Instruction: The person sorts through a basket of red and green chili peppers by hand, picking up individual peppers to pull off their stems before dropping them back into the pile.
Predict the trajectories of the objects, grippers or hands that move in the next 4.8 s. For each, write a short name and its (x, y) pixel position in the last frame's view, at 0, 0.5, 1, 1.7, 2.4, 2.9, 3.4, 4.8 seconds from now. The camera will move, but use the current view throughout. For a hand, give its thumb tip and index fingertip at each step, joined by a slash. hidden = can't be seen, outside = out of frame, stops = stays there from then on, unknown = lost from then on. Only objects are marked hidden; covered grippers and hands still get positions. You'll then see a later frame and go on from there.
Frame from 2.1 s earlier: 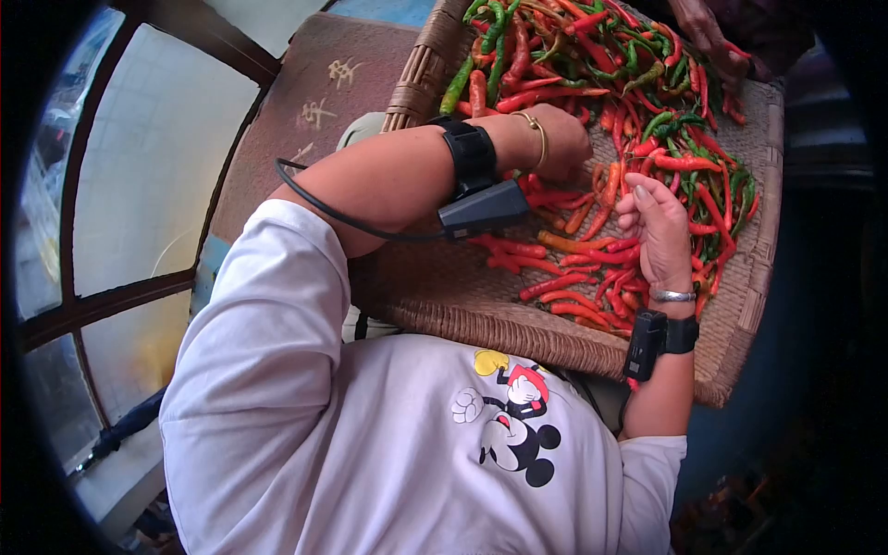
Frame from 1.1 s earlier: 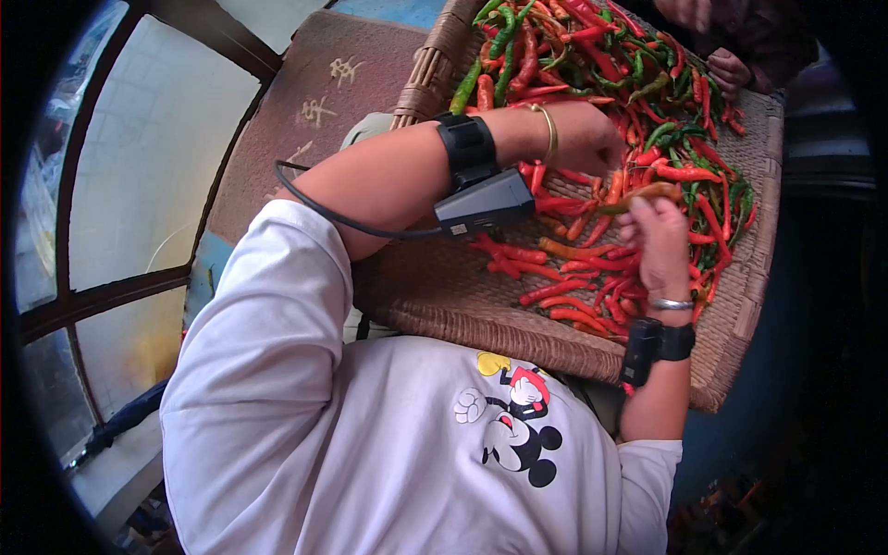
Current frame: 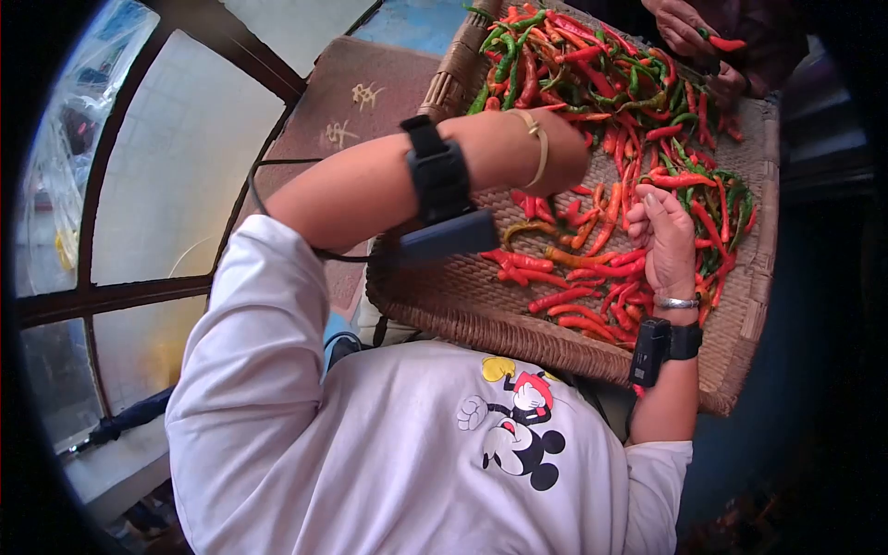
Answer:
small dark green chili pepper: hidden (632, 202) (639, 161) (649, 211) hidden hidden hidden hidden
long red chili pepper: hidden hidden (688, 190) (676, 169) stops
tapered red chili pepper: hidden hidden hidden hidden hidden hidden (598, 120) (643, 176)
left hand: (537, 176)/(546, 175) (608, 213)/(613, 205) (623, 176)/(618, 174) (641, 203)/(636, 195) (572, 74)/(579, 49) (577, 81)/(580, 62) (601, 183)/(602, 174) (650, 156)/(637, 178)
right hand: (651, 196)/(638, 190) (644, 204)/(639, 189) (721, 203)/(714, 200) (662, 200)/(657, 202) (708, 200)/(699, 184) (688, 195)/(678, 184) (685, 194)/(675, 184) (631, 207)/(623, 205)

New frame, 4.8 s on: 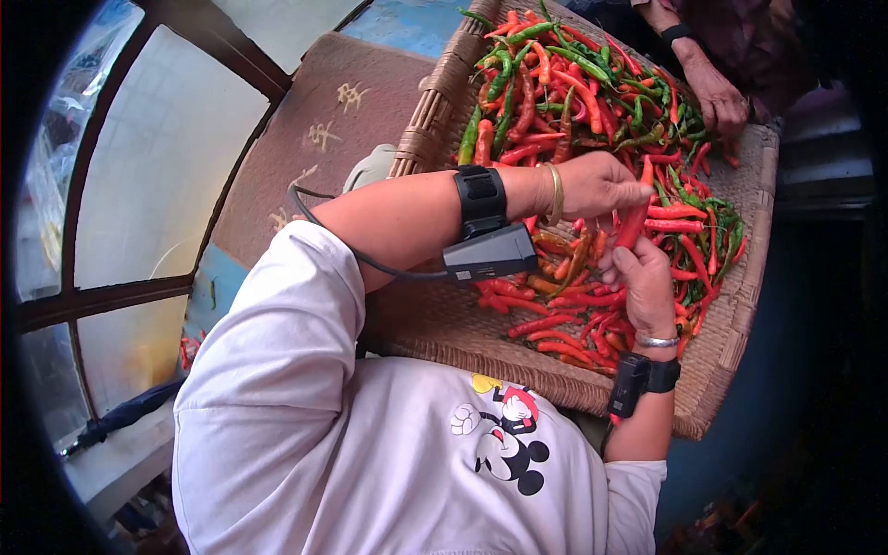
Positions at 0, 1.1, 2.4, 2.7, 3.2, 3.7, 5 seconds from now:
left hand: (647, 198)/(630, 218) (620, 236)/(628, 229) (579, 136)/(575, 125) (607, 217)/(609, 210) (586, 179)/(599, 179) (577, 212)/(583, 211) (597, 201)/(595, 191)
right hand: (620, 247)/(612, 242) (621, 239)/(631, 211) (660, 234)/(648, 218) (619, 234)/(630, 206) (658, 230)/(651, 220) (643, 234)/(643, 220) (624, 238)/(633, 208)

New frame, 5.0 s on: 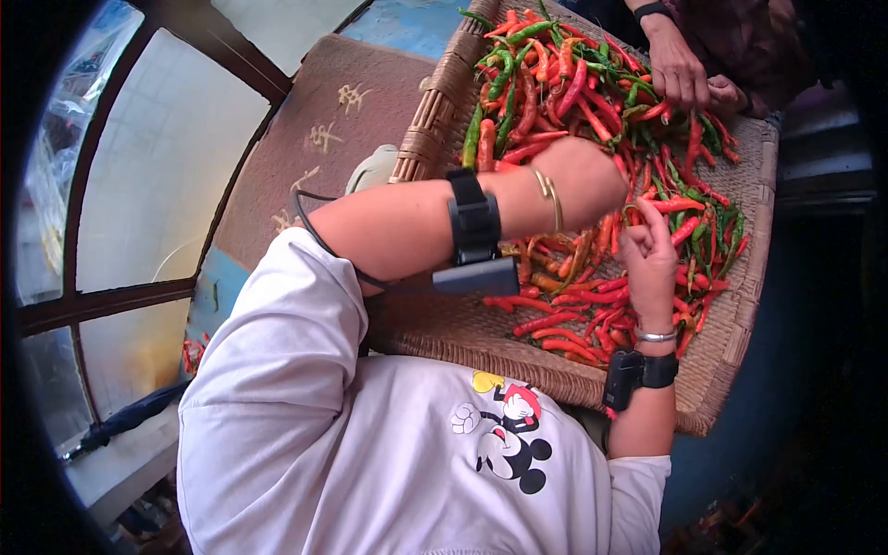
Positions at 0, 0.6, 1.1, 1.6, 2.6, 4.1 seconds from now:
left hand: (599, 197)/(597, 187) (564, 142)/(567, 135) (621, 230)/(620, 216) (567, 152)/(567, 148) (636, 243)/(633, 219) (635, 266)/(648, 260)
right hand: (626, 233)/(635, 204) (751, 261)/(736, 234) (606, 240)/(617, 213) (715, 239)/(703, 244) (616, 238)/(619, 228) (681, 222)/(639, 212)

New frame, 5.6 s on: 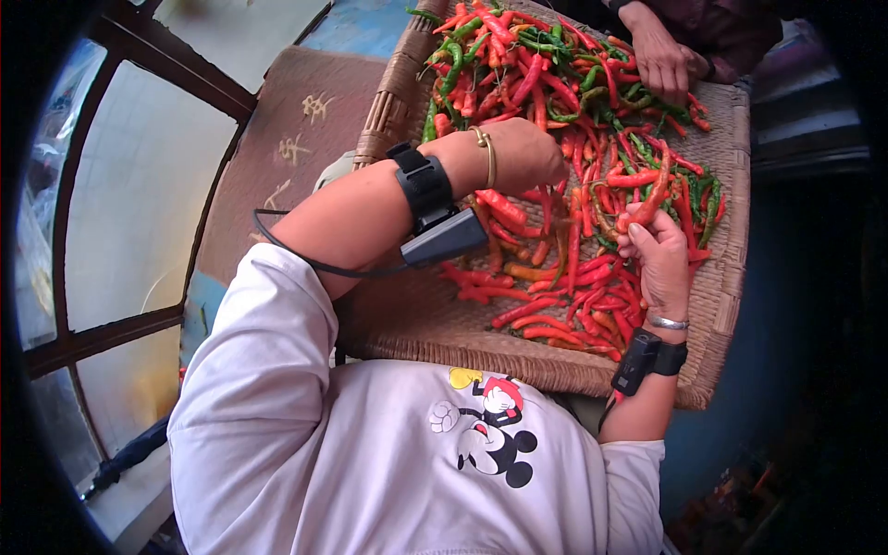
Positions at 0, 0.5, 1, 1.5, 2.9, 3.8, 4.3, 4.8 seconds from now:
wrinkled orange-red chili pepper: (653, 194) (646, 194) (678, 189) (674, 190) hidden hidden hidden hidden
smooth red chili pepper: hidden (606, 208) (611, 194) (619, 223) hidden hidden hidden hidden
left hand: (535, 178)/(538, 175) (572, 214)/(573, 202) (587, 206)/(582, 204) (588, 224)/(580, 220) (586, 163)/(582, 156) (552, 197)/(538, 189) (580, 223)/(574, 216) (479, 171)/(481, 167)
right hand: (633, 224)/(630, 208) (625, 222)/(622, 214) (688, 208)/(693, 196) (631, 203)/(621, 203) (615, 220)/(602, 217) (605, 212)/(593, 206) (607, 207)/(590, 205) (668, 208)/(651, 193)

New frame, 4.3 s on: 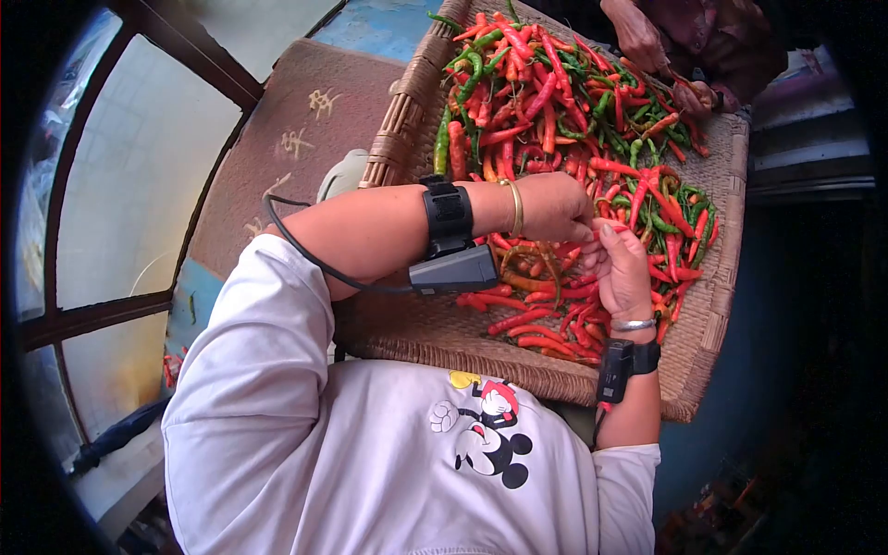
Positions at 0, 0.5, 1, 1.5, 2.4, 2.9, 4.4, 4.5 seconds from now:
long orange-red chili pepper: hidden hidden hidden hidden (611, 214) (619, 239) hidden hidden
left hand: (583, 239)/(577, 232) (489, 182)/(491, 178) (507, 211)/(511, 206) (500, 211)/(506, 204) (592, 220)/(594, 209) (573, 189)/(567, 177) (536, 145)/(534, 142) (514, 135)/(513, 133)
right hand: (610, 225)/(593, 223) (666, 230)/(652, 216) (618, 231)/(603, 222) (559, 270)/(567, 254) (606, 229)/(605, 210) (656, 231)/(644, 222) (713, 247)/(698, 226) (719, 251)/(698, 221)

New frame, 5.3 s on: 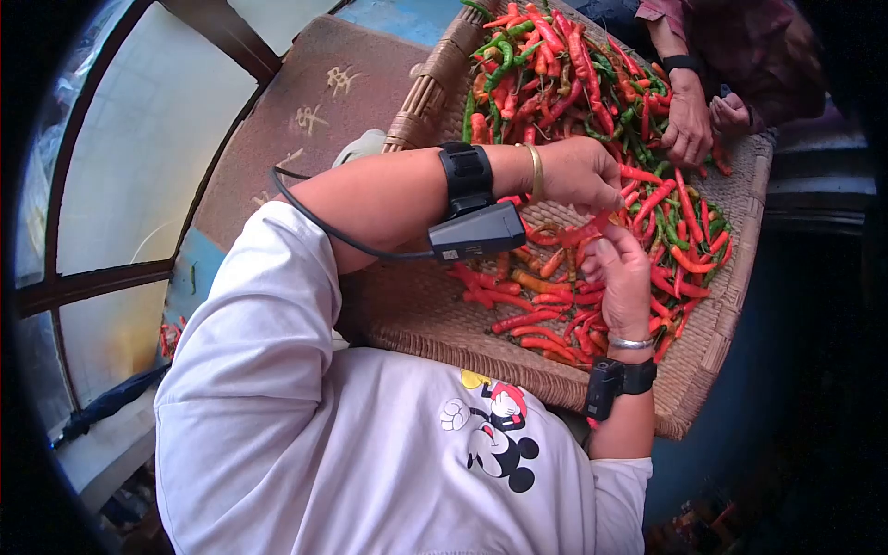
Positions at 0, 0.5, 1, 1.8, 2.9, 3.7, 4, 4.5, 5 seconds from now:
long light green chili pepper: (468, 119) (468, 119) (468, 119) (468, 119) (468, 119) (468, 119) (468, 119) (530, 175) (584, 234)
long orange chili pepper: (479, 129) (479, 129) (479, 129) hidden (643, 230) hidden hidden hidden hidden
short orange chili pepper: hidden hidden hidden hidden hidden (622, 240) (663, 249) hidden hidden
left hand: (622, 205)/(608, 206) (554, 171)/(555, 162) (553, 171)/(554, 166) (479, 171)/(484, 165) (553, 186)/(552, 182) (605, 238)/(610, 230) (566, 208)/(575, 198) (485, 184)/(493, 174) (563, 235)/(558, 220)
right hand: (605, 238)/(599, 227) (731, 267)/(715, 232) (669, 241)/(649, 223) (648, 240)/(632, 227) (635, 245)/(624, 239) (627, 249)/(592, 241) (689, 249)/(669, 238) (669, 251)/(646, 232) (643, 246)/(626, 238)

